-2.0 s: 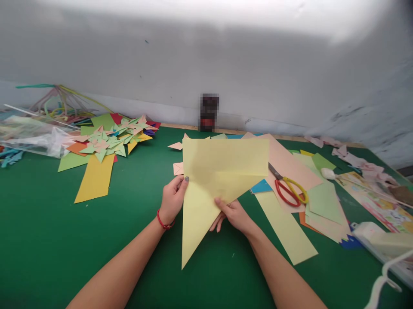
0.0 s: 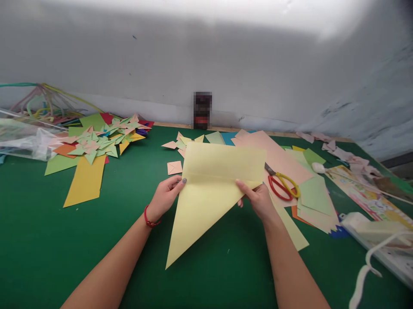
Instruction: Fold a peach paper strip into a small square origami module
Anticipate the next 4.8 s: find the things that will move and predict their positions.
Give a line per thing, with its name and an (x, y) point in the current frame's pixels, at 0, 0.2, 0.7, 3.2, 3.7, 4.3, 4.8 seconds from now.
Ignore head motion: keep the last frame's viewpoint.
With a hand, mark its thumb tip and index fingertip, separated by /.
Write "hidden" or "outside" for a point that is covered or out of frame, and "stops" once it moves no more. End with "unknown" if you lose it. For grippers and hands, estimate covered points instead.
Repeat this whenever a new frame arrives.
large folded pale yellow paper sheet: (212, 183) (214, 187) (209, 190) (204, 193) (205, 188) (208, 187) (205, 192)
right hand: (238, 184)/(234, 188) (239, 185)/(235, 188) (243, 184)/(241, 184) (235, 190)/(230, 185) (238, 186)/(233, 181) (241, 188)/(236, 182) (234, 195)/(229, 192)

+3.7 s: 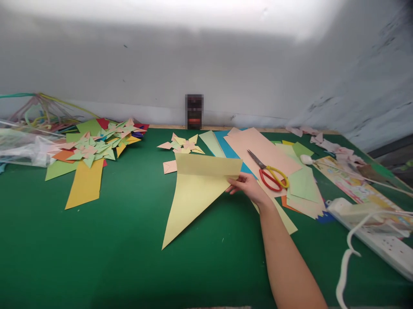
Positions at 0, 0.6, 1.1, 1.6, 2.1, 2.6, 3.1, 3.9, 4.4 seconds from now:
large folded pale yellow paper sheet: (199, 184) (200, 183) (198, 187) (199, 191) (203, 178) stops
right hand: (228, 180)/(224, 176) (231, 181)/(227, 177) (224, 188)/(222, 186) (226, 186)/(220, 184) (231, 180)/(227, 177) (233, 175)/(230, 172) (205, 184)/(204, 170) (204, 187)/(202, 174) (210, 184)/(212, 170)

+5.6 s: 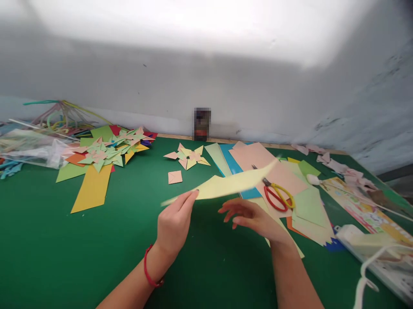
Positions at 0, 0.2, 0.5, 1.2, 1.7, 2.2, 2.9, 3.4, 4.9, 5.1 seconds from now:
large folded pale yellow paper sheet: (223, 185) (257, 238) (208, 224) (204, 220) (206, 220) (209, 201) (209, 197) stops
left hand: (192, 206)/(200, 195) (195, 207)/(204, 201) (190, 197)/(196, 194) (178, 221)/(190, 214) (172, 220)/(178, 217) (176, 214)/(178, 214) (175, 212)/(180, 197) (205, 226)/(213, 209) (204, 225)/(212, 208) (204, 218)/(210, 201)

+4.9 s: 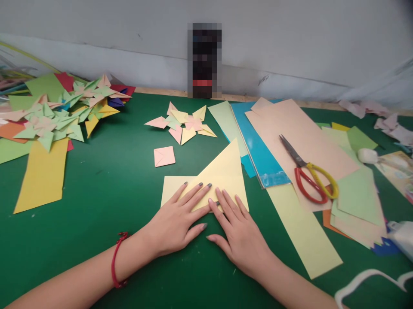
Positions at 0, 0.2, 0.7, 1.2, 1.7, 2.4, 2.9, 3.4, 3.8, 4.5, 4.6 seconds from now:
large folded pale yellow paper sheet: (214, 184) (214, 184) (214, 186) (214, 187) (211, 193) (209, 182) (211, 178) (268, 158) (231, 175) (204, 185) (204, 182)
left hand: (204, 226)/(217, 202) (205, 216)/(214, 192) (192, 207)/(199, 184) (165, 207)/(173, 187) (158, 211)/(172, 193) unknown
right hand: (209, 234)/(209, 200) (209, 234)/(212, 198) (222, 235)/(216, 207) unknown

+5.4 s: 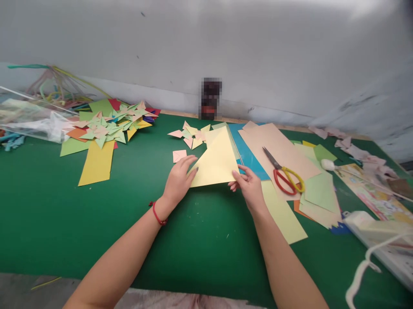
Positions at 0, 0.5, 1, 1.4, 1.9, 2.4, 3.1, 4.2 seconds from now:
large folded pale yellow paper sheet: (215, 163) (213, 167) (217, 169) (219, 169) (217, 173) (217, 178) (217, 179) (215, 186)
left hand: (197, 169)/(198, 159) (206, 184)/(213, 181) (206, 183)/(209, 181) (208, 182)/(210, 181) (205, 187)/(211, 184) (210, 194)/(214, 195) (216, 203)/(215, 208) (218, 208)/(220, 204)
right hand: (234, 171)/(235, 165) (233, 174)/(228, 169) (233, 179)/(233, 180) (234, 177)/(236, 180) (245, 172)/(231, 179) (230, 178)/(227, 170) (211, 186)/(207, 172) (212, 160)/(218, 149)

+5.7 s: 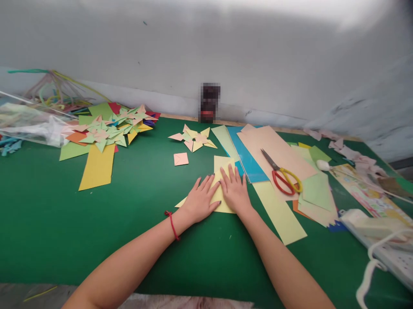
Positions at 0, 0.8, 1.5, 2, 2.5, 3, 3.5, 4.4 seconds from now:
large folded pale yellow paper sheet: (217, 189) (220, 190) (221, 190) (225, 184) (223, 192) (219, 182) (218, 171) (220, 173)
right hand: (222, 181)/(222, 168) (224, 204)/(224, 189) (242, 194)/(229, 183) (244, 192)/(238, 190) (243, 193)/(237, 195) (240, 192)/(242, 176) (242, 188)/(232, 180) (240, 185)/(234, 171)

